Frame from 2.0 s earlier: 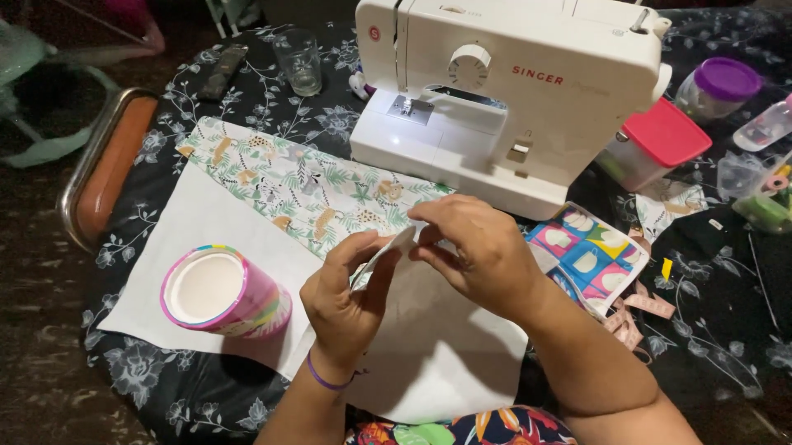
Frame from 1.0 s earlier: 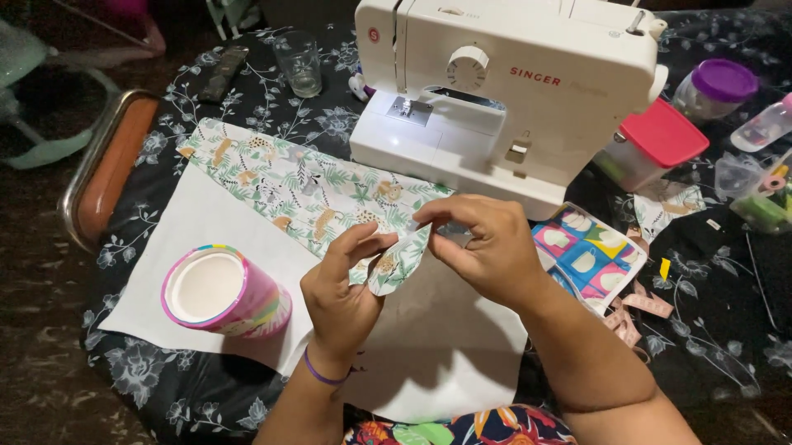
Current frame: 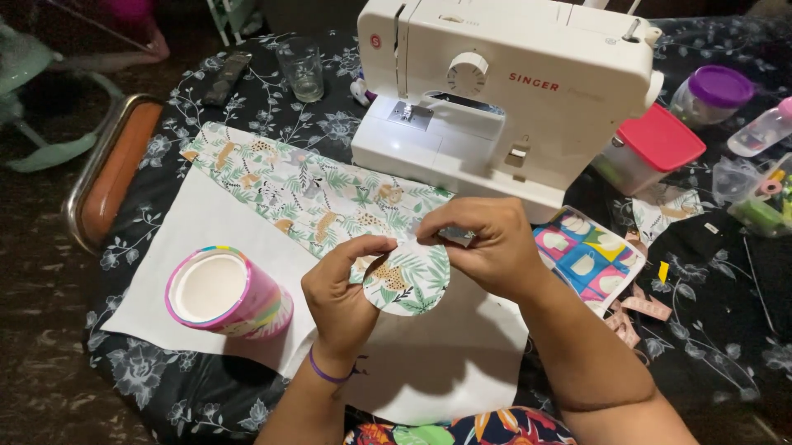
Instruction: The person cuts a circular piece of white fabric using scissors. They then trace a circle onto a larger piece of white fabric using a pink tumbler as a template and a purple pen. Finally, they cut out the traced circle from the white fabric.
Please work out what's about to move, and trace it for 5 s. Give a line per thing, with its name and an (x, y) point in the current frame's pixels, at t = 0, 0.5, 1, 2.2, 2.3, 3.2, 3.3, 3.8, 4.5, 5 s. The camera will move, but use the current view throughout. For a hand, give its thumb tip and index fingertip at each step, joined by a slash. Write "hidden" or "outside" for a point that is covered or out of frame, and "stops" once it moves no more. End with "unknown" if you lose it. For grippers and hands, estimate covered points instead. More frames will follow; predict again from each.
round leaf-print fabric cutout with white backing: (406, 276) (405, 280) (408, 283) (418, 299) (416, 301) (406, 251) (408, 254) (366, 266) (345, 332) (359, 335)
left hand: (402, 255)/(389, 239) (405, 257)/(398, 249) (398, 253)/(400, 258) (402, 270)/(401, 278) (407, 266)/(407, 277) (396, 255)/(398, 245) (395, 258)/(398, 247) (366, 276)/(363, 270) (347, 350)/(348, 357) (364, 363)/(359, 349)
right hand: (422, 235)/(416, 237) (418, 237)/(415, 240) (422, 236)/(414, 243) (425, 255)/(436, 278) (427, 253)/(420, 262) (441, 240)/(433, 231) (449, 240)/(437, 230) (422, 254)/(414, 239) (414, 252)/(405, 240) (374, 318)/(359, 293)

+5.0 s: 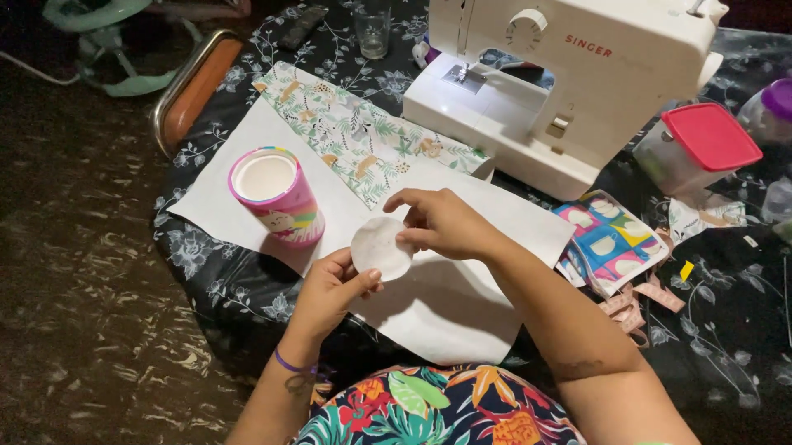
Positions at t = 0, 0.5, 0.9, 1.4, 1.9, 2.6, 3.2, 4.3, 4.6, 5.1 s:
round leaf-print fabric cutout with white backing: (382, 248) (391, 237) (378, 236) (378, 236) (379, 234) (375, 230) (396, 214) (366, 249) (362, 261) (368, 259)
left hand: (383, 272)/(379, 263) (365, 276)/(360, 257) (362, 252)/(365, 247) (362, 248)/(362, 246) (359, 245)/(358, 247) (360, 255)/(364, 260) (335, 267)/(297, 252) (318, 256)/(339, 237) (318, 254)/(342, 235) (358, 274)/(344, 240)
right hand: (399, 234)/(390, 213) (404, 220)/(399, 219) (394, 243)/(393, 228) (400, 223)/(398, 222) (405, 222)/(400, 221) (406, 224)/(396, 213) (432, 209)/(412, 204) (383, 235)/(386, 235) (379, 251)/(384, 250) (381, 246)/(385, 244)

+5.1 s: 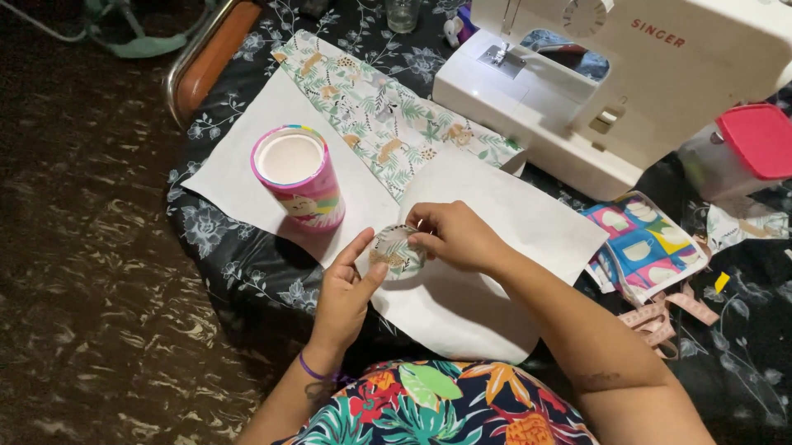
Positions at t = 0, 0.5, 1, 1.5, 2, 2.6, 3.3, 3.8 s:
round leaf-print fabric cutout with white backing: (397, 252) (388, 268) (386, 264) (507, 215) (682, 235) (680, 247) stops
fabric piece with white and leaf-print sides: (476, 274) (476, 274) (476, 274) (456, 258) (466, 247) (427, 252) (434, 232) (430, 224)
left hand: (384, 267)/(369, 229) (388, 267)/(378, 237) (385, 267)/(381, 238) (370, 269)/(364, 268) (377, 264)/(376, 242) (340, 295)/(335, 269) (350, 292)/(317, 254) (330, 183)/(301, 160)
right hand: (409, 237)/(412, 236) (402, 258)/(403, 258) (398, 249)/(397, 250) (505, 199)/(512, 202) (655, 264)/(677, 252) (519, 264)/(542, 224) (494, 309)/(465, 295) (450, 307)/(434, 277)

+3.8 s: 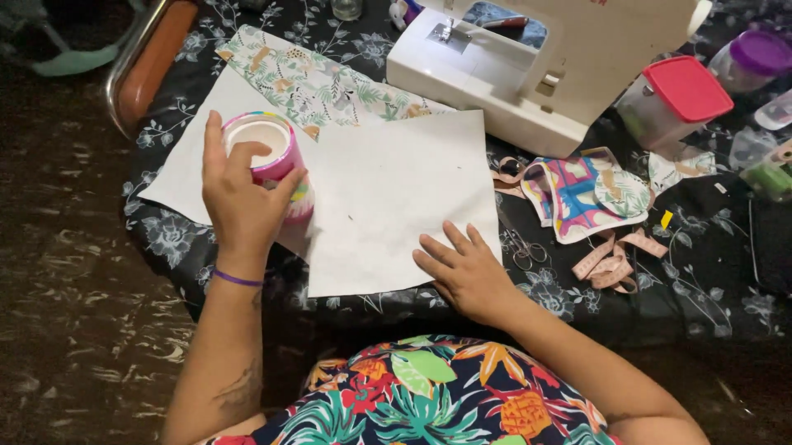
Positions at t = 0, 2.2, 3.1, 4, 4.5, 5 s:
pink tumbler: (270, 167) (156, 265) (391, 219) (421, 234) (419, 230) (426, 244)
fabric piece with white and leaf-print sides: (402, 204) (371, 107) (407, 172) stops
left hand: (298, 173)/(265, 153) (87, 303)/(72, 307) (409, 255)/(389, 215) (423, 283)/(415, 231) (429, 305)/(429, 200) (435, 263)/(452, 209)
right hand: (432, 280)/(413, 254) (367, 184)/(375, 104) (475, 235)/(462, 240) (549, 244)/(556, 219) (551, 238)/(547, 231) (496, 196)/(499, 182)

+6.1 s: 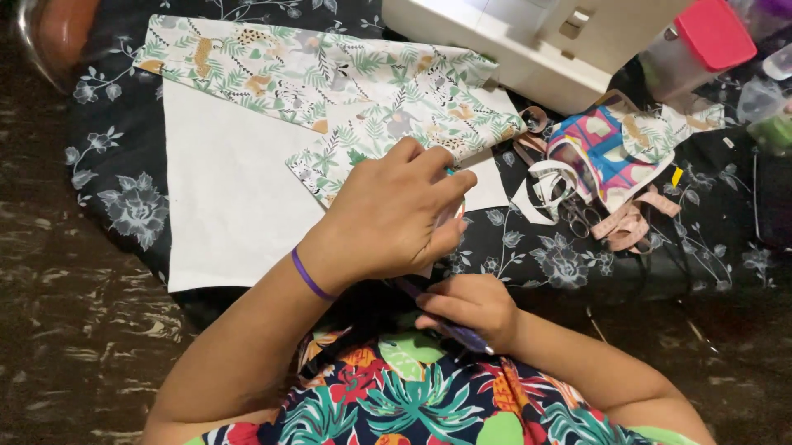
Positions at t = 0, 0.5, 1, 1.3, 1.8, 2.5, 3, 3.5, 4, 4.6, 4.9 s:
purple pen: (443, 316) (424, 318) (429, 317) (428, 312) (422, 317) (453, 305) (454, 305) (487, 249) (480, 175) (362, 148) (308, 179)
left hand: (464, 225)/(464, 185) (466, 225)/(462, 187) (455, 243)/(466, 184) (453, 239)/(468, 178) (449, 242)/(472, 183) (449, 244)/(471, 185) (452, 242)/(471, 185) (459, 248)/(471, 187) (447, 244)/(471, 183) (453, 250)/(469, 182) (456, 251)/(462, 189)
right hand: (418, 325)/(420, 303) (406, 314)/(408, 296) (411, 315)/(414, 299) (412, 312)/(416, 297) (405, 313)/(406, 295) (430, 297)/(427, 279) (431, 299)/(428, 282) (465, 243)/(464, 244) (465, 190)/(457, 191) (392, 166)/(387, 168) (310, 204)/(336, 200)

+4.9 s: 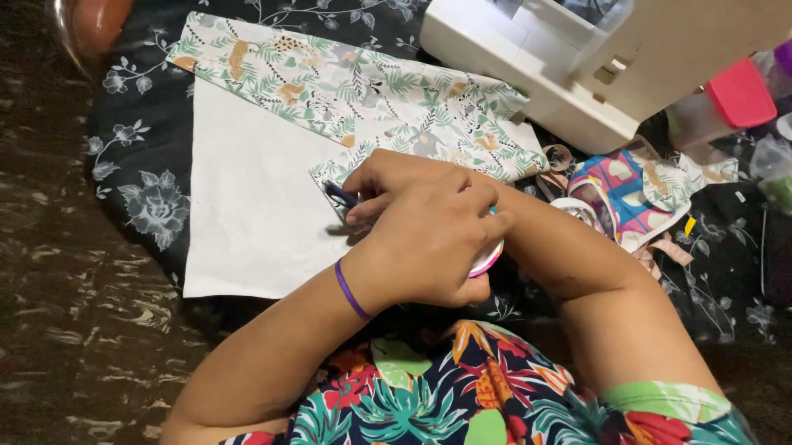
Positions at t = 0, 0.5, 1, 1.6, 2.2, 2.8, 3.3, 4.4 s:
pink tumbler: (486, 258) (486, 258) (486, 258) (486, 258) (486, 258) (292, 167) (280, 145) (262, 145)
purple pen: (344, 197) (360, 180) (467, 399) (365, 313) (456, 345) (587, 296) (515, 235) (449, 237)
left hand: (486, 285)/(498, 224) (485, 281)/(500, 223) (493, 279)/(511, 223) (488, 279)/(510, 221) (489, 281)/(508, 224) (314, 158)/(307, 84) (352, 172)/(309, 118) (396, 295)/(387, 294)
right hand: (344, 222)/(369, 220) (359, 197)/(383, 195) (476, 422)/(485, 412) (373, 300)/(369, 289) (442, 346)/(447, 325) (559, 289)/(568, 281) (511, 236)/(509, 230) (436, 238)/(436, 232)

